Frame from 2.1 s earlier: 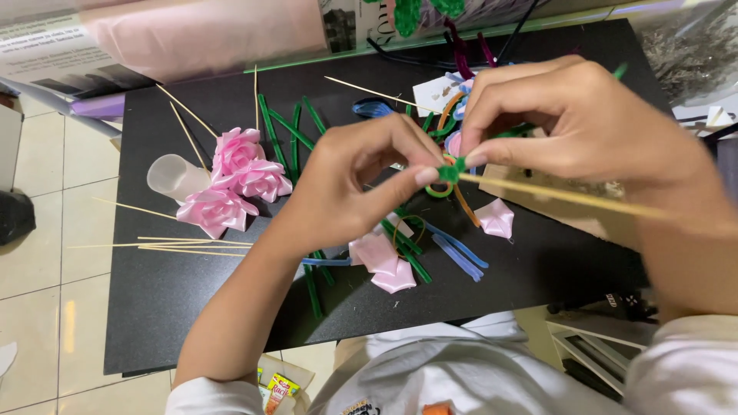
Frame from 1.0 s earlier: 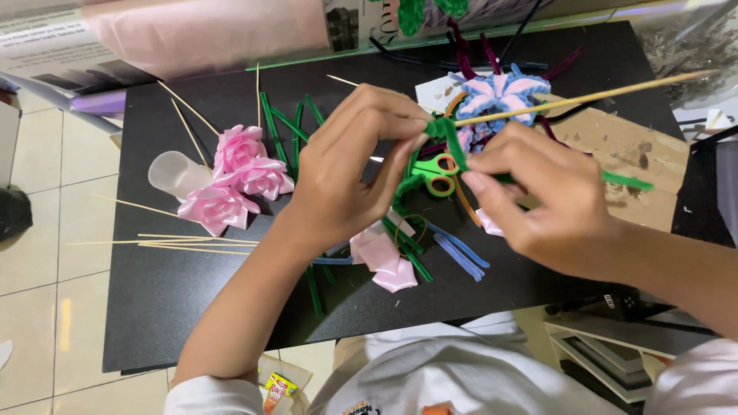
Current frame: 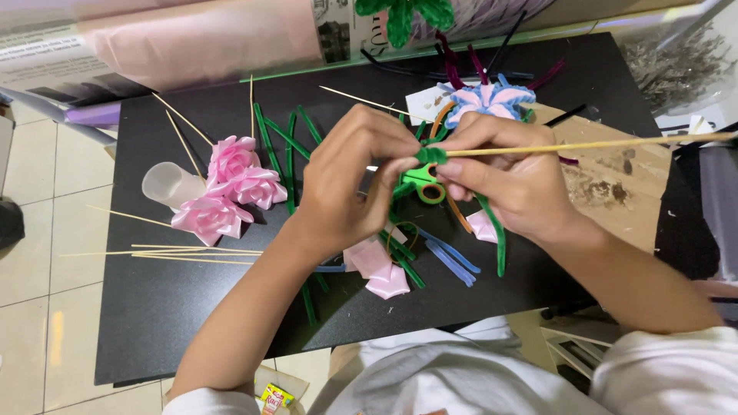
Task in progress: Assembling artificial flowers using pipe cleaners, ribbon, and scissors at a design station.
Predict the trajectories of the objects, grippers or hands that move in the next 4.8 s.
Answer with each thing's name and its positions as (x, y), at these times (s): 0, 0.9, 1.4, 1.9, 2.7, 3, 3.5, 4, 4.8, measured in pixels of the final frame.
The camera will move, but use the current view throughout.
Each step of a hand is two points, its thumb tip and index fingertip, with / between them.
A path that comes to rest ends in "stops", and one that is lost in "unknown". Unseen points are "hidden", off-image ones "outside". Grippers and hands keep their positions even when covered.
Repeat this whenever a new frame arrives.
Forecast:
wooden skewer: (536, 149) (522, 120) (502, 120) (520, 124) (527, 148) (526, 127) (505, 124) (525, 135) (526, 144)
green pipe cleaner: (479, 196) (469, 183) (470, 192) (469, 193) (429, 155) (429, 148) (459, 175) (458, 182) (425, 165)
left hand: (409, 152)/(410, 155) (434, 157)/(426, 120) (427, 141)/(420, 144) (425, 141)/(420, 143) (394, 157)/(413, 163) (433, 153)/(427, 137) (431, 144)/(425, 148) (422, 141)/(417, 150) (420, 152)/(408, 186)
right hand: (443, 166)/(443, 158) (440, 149)/(439, 138) (439, 152)/(442, 152) (434, 156)/(447, 154) (431, 162)/(435, 156) (434, 153)/(440, 146) (440, 151)/(446, 148) (439, 159)/(444, 152) (433, 171)/(437, 161)

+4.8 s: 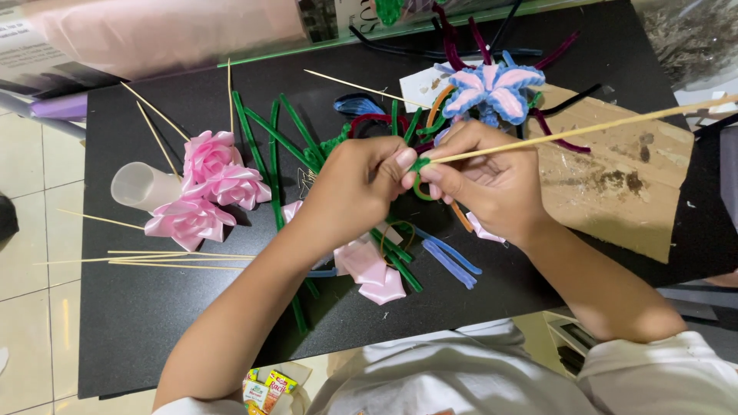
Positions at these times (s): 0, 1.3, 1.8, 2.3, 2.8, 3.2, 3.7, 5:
wooden skewer: (536, 141) (535, 117) (529, 95) (530, 129) (532, 150) (531, 138) (517, 109) (525, 129)
green pipe cleaner: (420, 165) (462, 191) (461, 189) (462, 192) (426, 162) (423, 170) (467, 189) (464, 207)
left hand: (414, 150)/(401, 189) (411, 148)/(419, 150) (424, 156)/(418, 151) (412, 140)/(409, 149) (402, 146)/(402, 164) (414, 168)/(412, 200) (415, 143)/(413, 155) (412, 164)/(404, 181)
right hand: (429, 172)/(433, 161) (438, 158)/(453, 149) (435, 157)/(438, 139) (434, 158)/(441, 142) (432, 170)/(439, 155) (431, 178)/(433, 164) (437, 145)/(444, 141) (424, 174)/(430, 159)

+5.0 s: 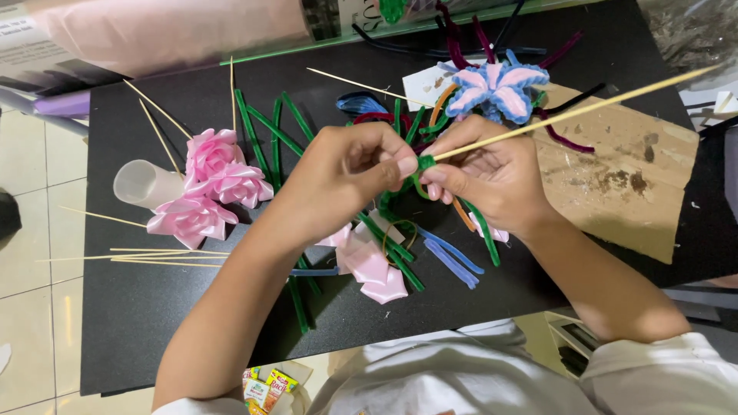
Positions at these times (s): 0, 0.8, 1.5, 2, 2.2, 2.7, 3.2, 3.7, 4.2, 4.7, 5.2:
wooden skewer: (530, 127) (532, 118) (530, 142) (523, 163) (529, 142) (520, 133) (528, 139) (524, 159) (522, 138) (531, 139) (525, 152)
green pipe cleaner: (468, 205) (467, 187) (465, 193) (424, 155) (424, 153) (463, 189) (461, 192) (424, 159) (461, 188) (462, 191) (428, 158)
left hand: (415, 162)/(408, 180) (425, 133)/(421, 143) (400, 133)/(407, 145) (391, 141)/(402, 156) (395, 150)/(402, 162) (418, 137)/(415, 145) (414, 138)/(411, 145) (385, 158)/(399, 162) (411, 145)/(419, 129) (409, 135)/(406, 153) (400, 149)/(402, 159)
right hand: (427, 173)/(433, 157) (443, 143)/(447, 139) (435, 157)/(443, 146) (429, 164)/(438, 150) (432, 160)/(438, 149) (439, 149)/(451, 140) (435, 160)/(446, 145) (426, 171)/(434, 150) (433, 157)/(446, 144) (435, 160)/(443, 145) (428, 170)/(436, 153)

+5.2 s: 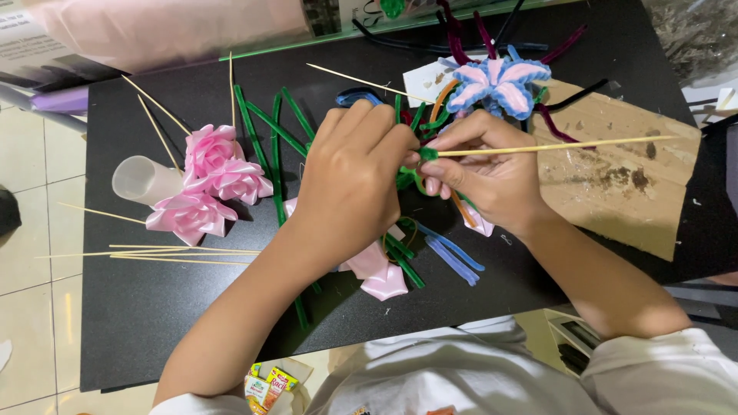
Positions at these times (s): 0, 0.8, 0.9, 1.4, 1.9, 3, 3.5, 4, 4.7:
wooden skewer: (525, 149) (530, 118) (528, 116) (526, 129) (532, 134) (526, 142) (518, 119) (521, 141) (531, 150)
green pipe cleaner: (428, 154) (461, 177) (458, 175) (461, 179) (462, 188) (417, 165) (462, 177) (465, 186) (424, 162)
left hand: (400, 145)/(401, 155) (435, 177)/(425, 133) (432, 164)/(428, 130) (411, 126)/(410, 143) (400, 131)/(407, 146) (386, 164)/(392, 182) (414, 136)/(413, 144) (412, 137)/(411, 149) (386, 164)/(400, 171)
right hand: (427, 167)/(436, 149) (435, 153)/(445, 143) (435, 150)/(446, 142) (436, 148)/(447, 138) (435, 158)/(444, 143) (426, 171)/(433, 158) (439, 148)/(449, 139) (436, 157)/(444, 143) (427, 171)/(434, 156)

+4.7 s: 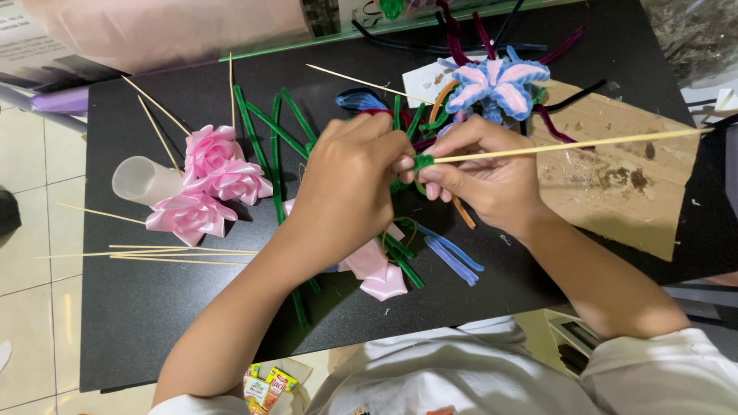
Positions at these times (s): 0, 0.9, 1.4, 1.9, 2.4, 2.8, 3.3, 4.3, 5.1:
wooden skewer: (530, 150) (516, 134) (523, 130) (523, 139) (520, 152) (521, 135) (518, 117) (519, 143) (516, 128)
green pipe cleaner: (423, 163) (427, 157) (427, 144) (427, 147) (422, 158) (419, 166) (458, 174) (425, 150) (461, 177)
left hand: (386, 165)/(399, 171) (412, 156)/(410, 165) (425, 137)/(414, 142) (406, 133)/(406, 150) (390, 154)/(400, 164) (411, 159)/(404, 191) (411, 133)/(413, 144) (388, 134)/(404, 146) (420, 155)/(421, 126)
right hand: (426, 172)/(433, 157) (434, 162)/(436, 149) (436, 150)/(443, 137) (433, 158)/(442, 143) (427, 166)/(432, 155) (424, 171)/(426, 158) (437, 144)/(447, 139) (428, 160)/(440, 151) (432, 147)/(445, 139)

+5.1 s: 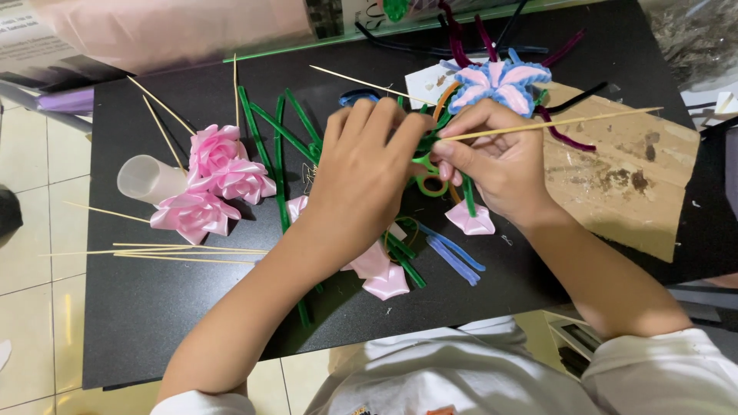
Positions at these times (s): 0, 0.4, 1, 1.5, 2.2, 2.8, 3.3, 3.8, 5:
wooden skewer: (519, 128) (520, 137) (514, 144) (444, 58) (428, 70) (493, 108) (499, 90) (503, 110) (509, 83)
green pipe cleaner: (464, 176) (463, 182) (462, 186) (386, 116) (395, 122) (402, 133) (409, 137) (417, 143) (433, 128)
left hand: (423, 155)/(424, 125) (408, 128)/(406, 150) (391, 127)/(399, 151) (300, 74)/(319, 92) (351, 115)/(359, 125) (366, 127)/(383, 158) (386, 141)/(389, 175) (388, 143)/(395, 160) (426, 130)/(418, 140)
right hand: (435, 147)/(448, 138) (437, 151)/(445, 141) (431, 155)/(439, 147) (417, 163)/(417, 158) (424, 152)/(421, 144) (436, 123)/(439, 121) (432, 130)/(427, 126) (424, 158)/(422, 134) (439, 136)/(446, 127)

